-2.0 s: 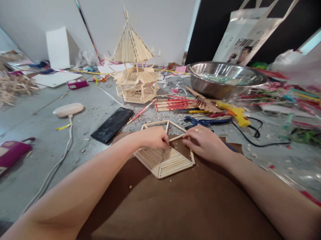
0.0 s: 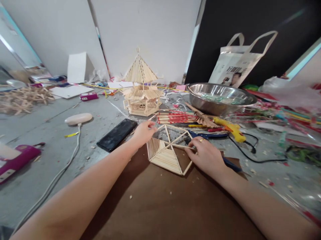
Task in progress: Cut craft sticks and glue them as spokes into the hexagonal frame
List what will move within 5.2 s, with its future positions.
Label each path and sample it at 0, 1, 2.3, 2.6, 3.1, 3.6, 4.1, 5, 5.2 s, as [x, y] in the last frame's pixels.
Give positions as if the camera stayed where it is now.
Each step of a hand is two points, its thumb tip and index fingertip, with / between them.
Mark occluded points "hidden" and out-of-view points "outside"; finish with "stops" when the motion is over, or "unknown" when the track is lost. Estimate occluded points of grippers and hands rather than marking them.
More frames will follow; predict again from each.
hexagonal wooden stick frame: [170, 147] [165, 145] [165, 145] [165, 145] [165, 145] [164, 148] stops
thin wooden craft stick: hidden hidden hidden hidden hidden [192, 140] [180, 151] [175, 162] [175, 162]
left hand: [157, 128]/[155, 125] [202, 179]/[205, 162] [198, 184]/[193, 178] [195, 182]/[188, 179] [193, 179]/[186, 179] [174, 139]/[173, 140] [176, 156]/[175, 157] [172, 164]/[171, 165] [172, 164]/[171, 166]
right hand: [188, 147]/[190, 149] [187, 150]/[184, 150] [201, 129]/[198, 129] [196, 129]/[193, 130] [194, 122]/[194, 122] [192, 138]/[194, 131] [185, 147]/[187, 144] [183, 151]/[183, 151] [183, 153]/[183, 153]

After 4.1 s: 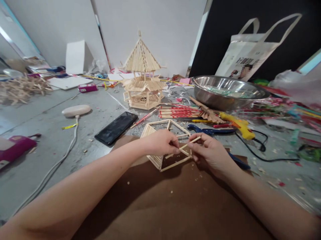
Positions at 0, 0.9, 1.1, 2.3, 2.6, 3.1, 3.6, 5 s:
thin wooden craft stick: [184, 147] [178, 158] [178, 158] [176, 162] stops
left hand: [179, 152]/[178, 152] [174, 160]/[173, 161] [174, 160]/[173, 162] [174, 164]/[171, 165] stops
right hand: [189, 142]/[191, 139] [187, 147]/[187, 147] [187, 148]/[186, 149] [189, 155]/[189, 157] [192, 156]/[190, 157] stops

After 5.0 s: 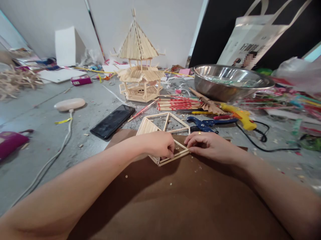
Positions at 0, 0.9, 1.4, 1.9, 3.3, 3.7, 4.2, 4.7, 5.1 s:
thin wooden craft stick: [176, 155] [176, 155] [176, 155] [176, 155] [184, 141] [180, 146] [176, 152] [176, 154] [176, 156]
left hand: [172, 157]/[169, 159] [172, 156]/[170, 158] [172, 157]/[170, 158] [172, 158]/[170, 159] [187, 137]/[186, 134] [180, 146]/[179, 146] [177, 154]/[175, 154] [176, 156]/[176, 156] [175, 157]/[175, 158]
right hand: [190, 149]/[188, 151] [191, 148]/[188, 151] [190, 149]/[187, 151] [190, 150]/[188, 152] [188, 144]/[187, 141] [194, 139]/[192, 140] [188, 147]/[186, 149] [186, 149]/[184, 151] [186, 151]/[184, 153]

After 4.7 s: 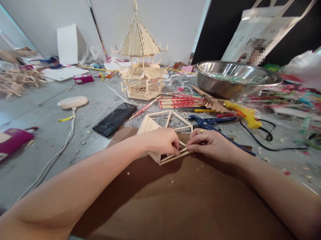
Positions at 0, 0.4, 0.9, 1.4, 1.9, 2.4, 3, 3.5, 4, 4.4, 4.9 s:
thin wooden craft stick: [178, 152] [178, 154] [178, 155] [178, 156] [178, 156] [179, 153] [187, 135] [178, 117] [176, 113] [182, 120] [194, 129]
blue hand cutter: [207, 127] [207, 127] [207, 127] [207, 127] [207, 127] [207, 127] [207, 127] [212, 126] [228, 103] [239, 104] [247, 112]
left hand: [178, 154]/[178, 154] [177, 154]/[177, 156] [177, 155]/[176, 157] [176, 156]/[175, 158] [176, 156]/[175, 158] [190, 148]/[179, 149] [185, 137]/[181, 142] [178, 119]/[172, 129] [179, 114]/[178, 120] [186, 121]/[182, 128] [193, 128]/[190, 135]
right hand: [188, 147]/[186, 149] [188, 149]/[186, 151] [195, 147]/[192, 151] [195, 150]/[193, 153] [193, 151]/[194, 154] [194, 145]/[194, 149] [197, 135]/[195, 135] [213, 131]/[219, 132] [227, 106]/[230, 111] [226, 114]/[229, 116] [229, 121]/[209, 113]

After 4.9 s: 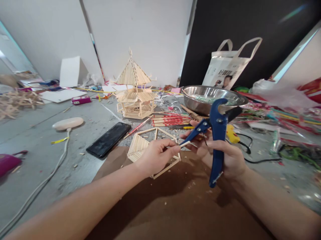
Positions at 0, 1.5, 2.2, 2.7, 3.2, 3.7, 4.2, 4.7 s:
thin wooden craft stick: [180, 147] [175, 141] [177, 143] [173, 139] [164, 127] [167, 125] [160, 120] [173, 136]
blue hand cutter: [217, 132] [184, 145] [185, 146] [183, 141] [181, 133] [181, 133] [181, 133] [181, 137]
brown paper mat: [167, 205] [167, 205] [167, 205] [167, 205] [169, 207] [179, 205] [185, 202] [185, 202]
left hand: [179, 147]/[177, 153] [175, 144]/[175, 149] [175, 146]/[174, 153] [174, 140]/[174, 142] [165, 129]/[163, 135] [170, 126]/[167, 130] [163, 121]/[162, 127] [174, 138]/[175, 139]
right hand: [207, 139]/[191, 133] [188, 156]/[183, 142] [187, 157]/[185, 145] [183, 154]/[181, 130] [219, 162]/[225, 158] [224, 153]/[226, 157] [211, 119]/[206, 112] [181, 148]/[177, 127]

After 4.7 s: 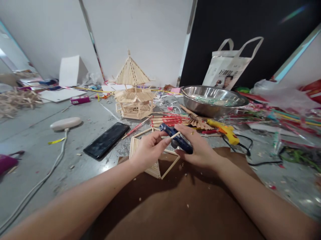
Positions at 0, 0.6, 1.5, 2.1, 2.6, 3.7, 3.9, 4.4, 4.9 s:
blue hand cutter: [178, 139] [177, 139] [177, 143] [178, 142] [179, 144] [179, 143] [179, 144] [179, 145] [178, 142]
left hand: [171, 139]/[173, 140] [165, 142]/[167, 141] [167, 144]/[169, 148] [171, 144]/[170, 151] [173, 146]/[167, 153] [172, 144]/[169, 152] [172, 146]/[169, 154] [172, 145]/[170, 153] [170, 143]/[172, 148]
right hand: [179, 150]/[174, 128] [182, 149]/[176, 132] [181, 151]/[179, 139] [181, 150]/[178, 134] [181, 151]/[178, 138] [182, 151]/[178, 137] [181, 152]/[178, 138] [182, 153]/[180, 143] [183, 150]/[178, 138]

